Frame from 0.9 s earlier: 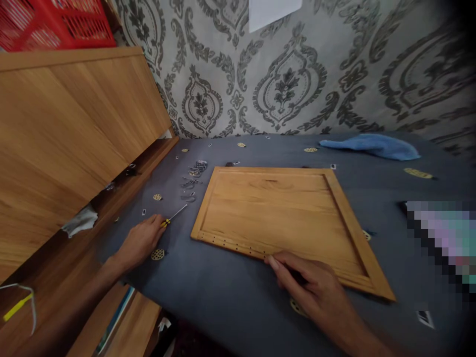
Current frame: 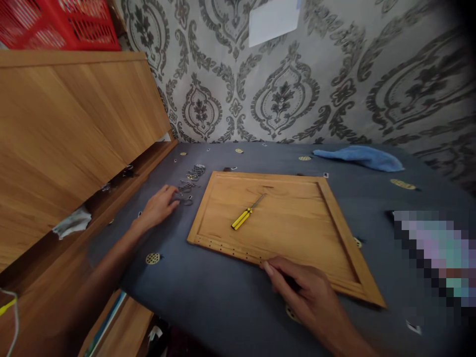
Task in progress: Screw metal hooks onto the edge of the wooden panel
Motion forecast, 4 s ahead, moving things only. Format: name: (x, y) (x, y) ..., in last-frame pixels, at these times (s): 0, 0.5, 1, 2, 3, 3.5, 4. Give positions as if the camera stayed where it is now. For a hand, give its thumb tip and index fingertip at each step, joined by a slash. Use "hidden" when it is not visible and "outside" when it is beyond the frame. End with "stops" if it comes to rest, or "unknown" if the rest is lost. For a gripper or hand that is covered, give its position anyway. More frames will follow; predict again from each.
silver metal hook: (185, 200) (184, 200) (197, 203) (231, 234) (229, 233) stops
left hand: (183, 200)/(182, 192) (182, 200)/(182, 195) (197, 196)/(195, 199) (229, 216)/(230, 218) (227, 243)/(235, 222) unknown
right hand: (266, 264)/(266, 283) (264, 261)/(268, 285) (260, 265)/(259, 281) (225, 232)/(231, 246) (229, 230)/(230, 242) (241, 238)/(237, 219) (244, 233)/(238, 221)

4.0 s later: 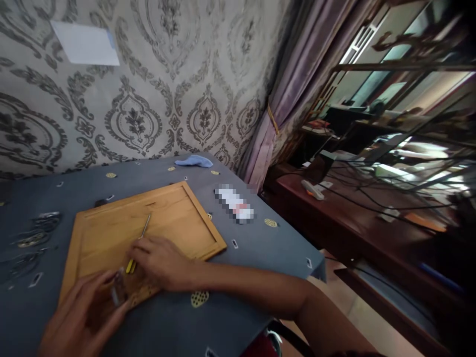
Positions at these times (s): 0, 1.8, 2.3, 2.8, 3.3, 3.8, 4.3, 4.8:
silver metal hook: (118, 288) (84, 304) (86, 305) (81, 308) (68, 331) (58, 347) stops
right hand: (139, 267)/(128, 259) (90, 332)/(87, 324) (98, 336)/(89, 320) (92, 317)/(85, 316) (100, 296)/(77, 301) (91, 316)/(58, 325) (89, 322)/(49, 334) (91, 323)/(52, 334)

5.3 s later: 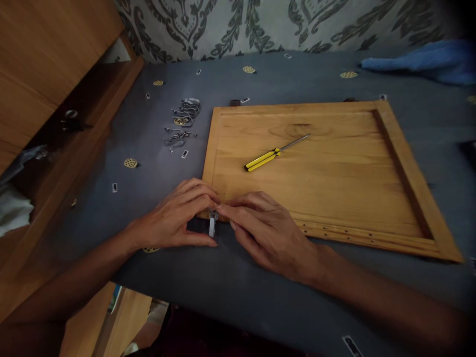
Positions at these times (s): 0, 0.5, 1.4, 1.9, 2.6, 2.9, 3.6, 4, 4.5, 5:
right hand: (234, 220)/(210, 209) (233, 224)/(217, 224) (229, 224)/(216, 223) stops

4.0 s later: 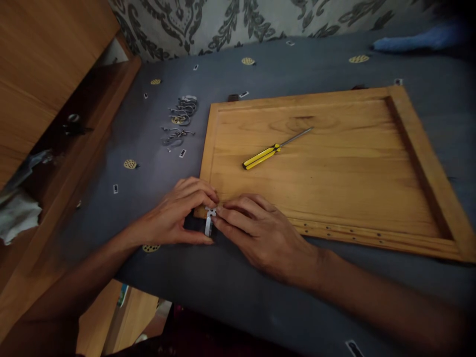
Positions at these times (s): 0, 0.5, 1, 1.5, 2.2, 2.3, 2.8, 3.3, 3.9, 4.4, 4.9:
left hand: (216, 244)/(219, 211) (210, 247)/(216, 209) (212, 245)/(217, 212) (213, 241)/(216, 212) (211, 242)/(214, 213) (212, 242)/(214, 213) (211, 243)/(215, 212) (179, 167)/(178, 169) (213, 251)/(218, 209) (212, 244)/(213, 212) (214, 243)/(214, 212)

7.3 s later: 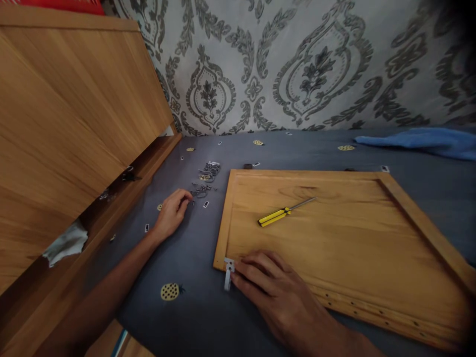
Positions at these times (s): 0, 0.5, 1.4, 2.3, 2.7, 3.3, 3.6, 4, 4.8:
small metal screw: hidden hidden (191, 204) (220, 236) (230, 260) (230, 261) (232, 261) (232, 262) hidden
left hand: (194, 202)/(192, 195) (196, 205)/(194, 201) (188, 206)/(190, 206) (219, 233)/(215, 236) (230, 256)/(227, 262) (234, 262)/(228, 265) (235, 262)/(228, 265) (236, 260)/(229, 260) (223, 222)/(220, 226)

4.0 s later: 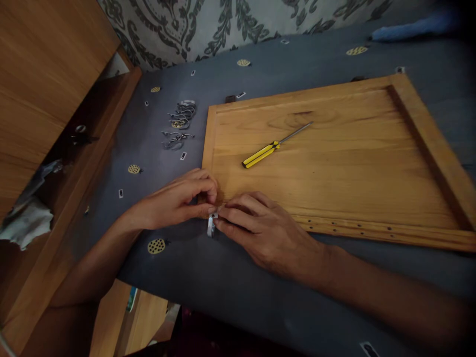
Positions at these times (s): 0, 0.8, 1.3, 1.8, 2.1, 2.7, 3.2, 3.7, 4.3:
silver metal hook: (174, 145) (174, 145) (174, 145) (174, 145) (177, 145) (171, 164) (170, 164) (174, 158) (177, 160)
left hand: (218, 207)/(212, 208) (201, 171)/(200, 176) (169, 149)/(164, 140) (172, 144)/(170, 138) (173, 147)/(171, 140) (175, 146)/(173, 138) (166, 163)/(165, 168) (168, 156)/(166, 161) (180, 172)/(174, 170)

